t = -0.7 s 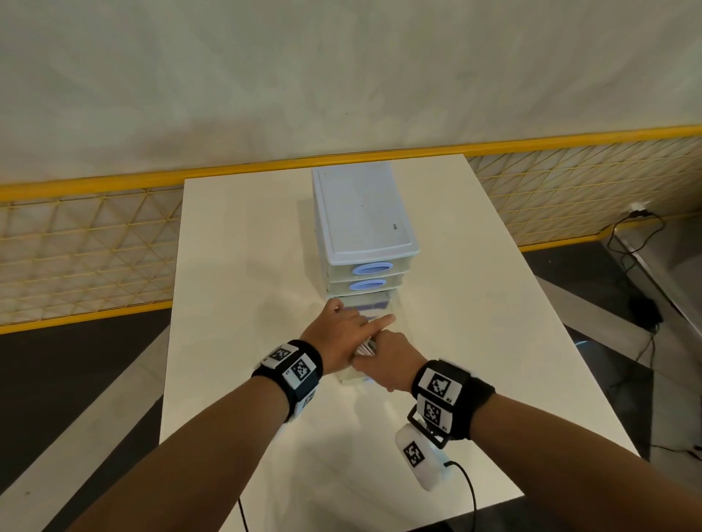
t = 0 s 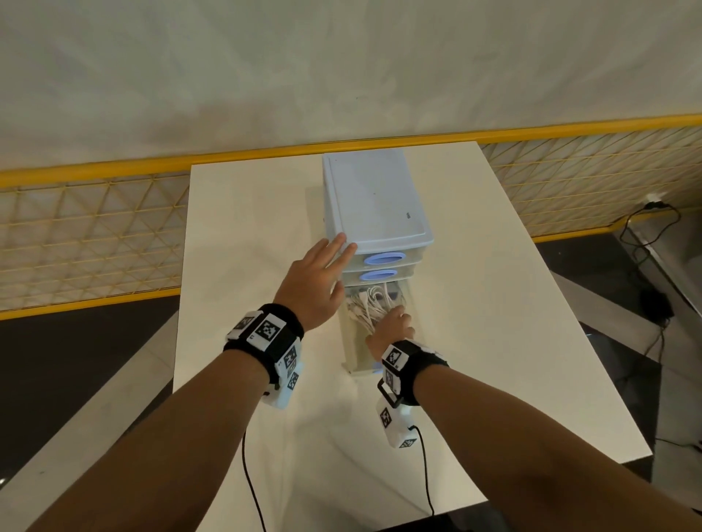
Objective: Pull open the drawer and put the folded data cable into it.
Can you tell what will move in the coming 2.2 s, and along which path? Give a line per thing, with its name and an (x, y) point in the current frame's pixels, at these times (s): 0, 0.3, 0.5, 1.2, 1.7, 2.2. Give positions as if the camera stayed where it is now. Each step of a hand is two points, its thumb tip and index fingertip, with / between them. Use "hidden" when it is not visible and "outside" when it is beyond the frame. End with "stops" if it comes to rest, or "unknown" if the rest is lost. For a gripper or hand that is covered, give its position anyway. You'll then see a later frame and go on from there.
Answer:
left hand: (338, 282)/(351, 245) (333, 287)/(351, 246) (332, 289)/(353, 247) (332, 290)/(354, 246) (333, 283)/(353, 248) (336, 255)/(359, 232)
right hand: (368, 333)/(406, 308) (361, 368)/(399, 310) (387, 357)/(395, 301) (349, 354)/(361, 315) (373, 329)/(381, 313) (404, 356)/(398, 358)

